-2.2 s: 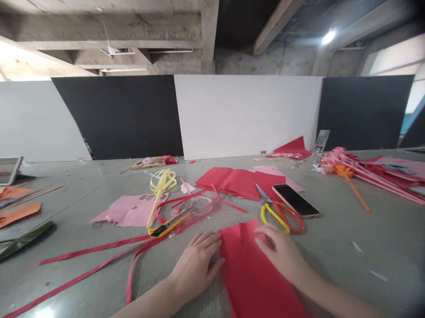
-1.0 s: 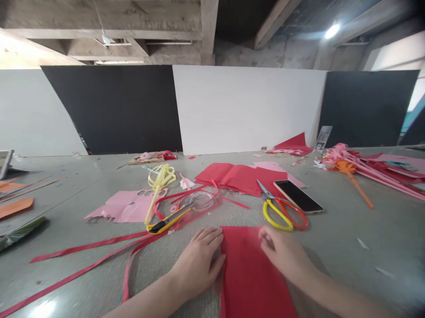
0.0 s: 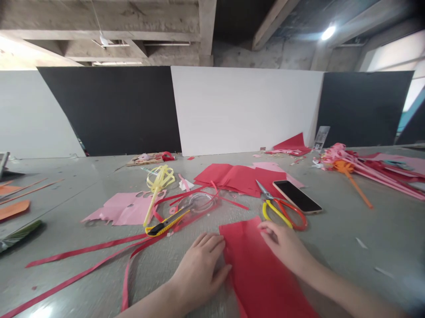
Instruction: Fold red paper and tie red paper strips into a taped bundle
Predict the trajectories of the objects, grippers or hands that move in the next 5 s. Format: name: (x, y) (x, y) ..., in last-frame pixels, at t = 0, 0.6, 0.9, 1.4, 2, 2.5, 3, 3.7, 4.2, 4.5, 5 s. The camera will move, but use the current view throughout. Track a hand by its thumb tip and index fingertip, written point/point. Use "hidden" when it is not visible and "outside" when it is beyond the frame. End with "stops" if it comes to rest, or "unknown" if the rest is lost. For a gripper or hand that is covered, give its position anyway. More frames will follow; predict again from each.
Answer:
red paper sheet: (259, 274) (258, 273) (260, 268) (259, 271) (257, 272) (261, 266) (259, 269) (261, 265) (259, 259) stops
left hand: (228, 266)/(233, 247) (226, 264)/(232, 242) (226, 263)/(232, 243) (228, 262)/(232, 255) (226, 261)/(231, 254) (228, 269)/(231, 248) (228, 269)/(231, 254) (233, 274)/(232, 247) (236, 282)/(255, 284) (235, 295)/(243, 302) (237, 295)/(239, 290)
right hand: (265, 232)/(258, 231) (266, 238)/(261, 239) (266, 235)/(257, 229) (267, 237)/(262, 239) (271, 244)/(266, 246) (266, 234)/(258, 227) (270, 240)/(264, 242) (267, 233)/(263, 233) (266, 233)/(257, 224) (269, 230)/(259, 221) (268, 234)/(257, 222)

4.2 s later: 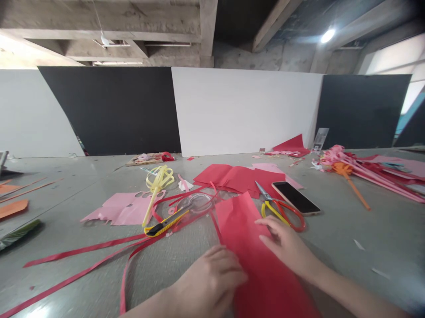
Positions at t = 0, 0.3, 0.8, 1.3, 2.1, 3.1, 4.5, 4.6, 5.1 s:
left hand: (235, 282)/(253, 285) (234, 296)/(242, 302) (235, 296)/(237, 290) (237, 291)/(232, 252) (235, 290)/(231, 248) (231, 271)/(234, 243) (230, 271)/(238, 255) (229, 272)/(237, 254) (229, 271)/(234, 255)
right hand: (264, 234)/(256, 224) (268, 231)/(258, 222) (266, 235)/(256, 223) (266, 232)/(258, 224) (271, 242)/(263, 239) (268, 231)/(263, 234) (274, 244)/(269, 242) (274, 244)/(269, 243) (267, 235)/(263, 237)

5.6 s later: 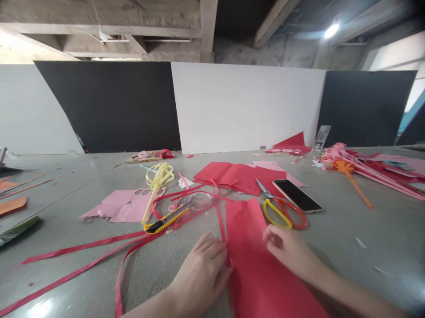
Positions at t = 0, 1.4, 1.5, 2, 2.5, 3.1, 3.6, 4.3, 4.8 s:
red paper sheet: (258, 260) (258, 258) (257, 257) (259, 252) (258, 254) (260, 255) (262, 257) (257, 248) (262, 254)
left hand: (228, 268)/(235, 258) (229, 270)/(236, 259) (229, 270)/(237, 255) (231, 273)/(237, 259) (234, 281)/(239, 256) (233, 280)/(239, 255) (233, 282)/(238, 256) (233, 275)/(239, 266) (233, 275)/(240, 266)
right hand: (273, 243)/(268, 244) (276, 247)/(271, 248) (275, 243)/(270, 245) (269, 227)/(265, 228) (276, 242)/(270, 243) (280, 249)/(274, 250) (281, 250)/(273, 250) (277, 242)/(273, 245) (284, 257)/(277, 259)

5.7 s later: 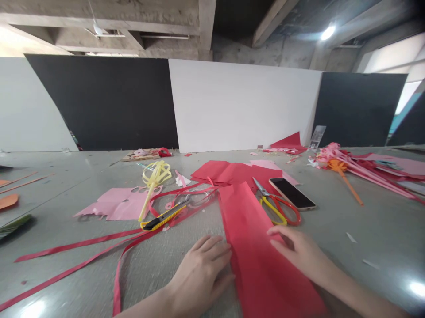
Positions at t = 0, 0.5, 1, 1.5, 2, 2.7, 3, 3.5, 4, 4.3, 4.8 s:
red paper sheet: (254, 245) (257, 247) (260, 249) (252, 239) (257, 245) (253, 237) (256, 236) (258, 244) (259, 243) (263, 247) (254, 227)
left hand: (234, 276)/(239, 260) (237, 281)/(239, 261) (237, 280)/(239, 259) (236, 275)/(240, 260) (236, 273)/(241, 262) (234, 275)/(239, 262) (234, 274)/(240, 263) (231, 270)/(237, 270) (228, 270)/(240, 265) (228, 272)/(239, 267) (232, 271)/(243, 265)
right hand: (275, 238)/(267, 235) (280, 249)/(273, 251) (283, 253)/(278, 256) (275, 241)/(270, 241) (283, 252)/(274, 251) (276, 244)/(267, 234) (279, 251)/(268, 238) (281, 258)/(270, 243) (281, 260)/(271, 243) (283, 270)/(273, 249) (283, 246)/(270, 226)

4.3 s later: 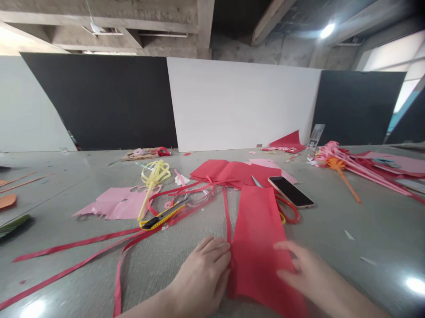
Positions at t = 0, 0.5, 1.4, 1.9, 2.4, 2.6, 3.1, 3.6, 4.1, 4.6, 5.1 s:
red paper sheet: (262, 245) (253, 225) (248, 225) (254, 233) (260, 237) (260, 236) (261, 235) (261, 238) (266, 241) (266, 240) (269, 243)
left hand: (227, 269)/(238, 265) (230, 269)/(241, 263) (231, 283)/(246, 265) (227, 296)/(243, 265) (225, 298)/(242, 267) (225, 299)/(242, 269) (227, 298)/(244, 271) (230, 301)/(246, 279) (227, 311)/(248, 283) stops
right hand: (281, 267)/(271, 247) (281, 244)/(268, 225) (276, 238)/(266, 219) (279, 243)/(271, 226) (281, 255)/(274, 252) (283, 257)/(277, 255) (284, 264)/(279, 264) (287, 265)/(282, 265) (289, 266)/(281, 266) (291, 277)/(283, 268) (295, 281)/(286, 277)

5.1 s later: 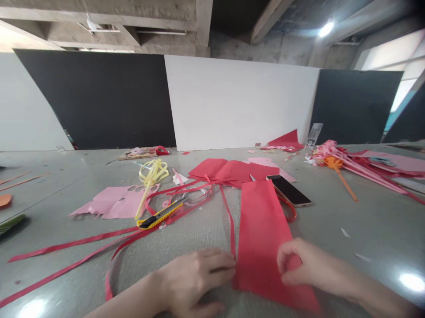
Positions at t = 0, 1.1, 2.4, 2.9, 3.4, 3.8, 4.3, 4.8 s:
red paper sheet: (266, 241) (273, 246) (273, 180) (299, 198) (236, 252) (225, 253) (231, 251) (231, 249)
narrow red paper strip: (232, 232) (231, 233) (221, 220) (208, 162) (219, 180) stops
left hand: (222, 312)/(242, 280) (224, 314)/(242, 285) (234, 265)/(235, 274) (190, 144)/(190, 144) unknown
right hand: (291, 279)/(283, 275) (304, 291)/(291, 281) (311, 205)/(299, 194) (318, 203)/(316, 205) (288, 241)/(270, 245) (265, 252)/(255, 257) (249, 284)/(244, 286) (248, 273)/(248, 284)

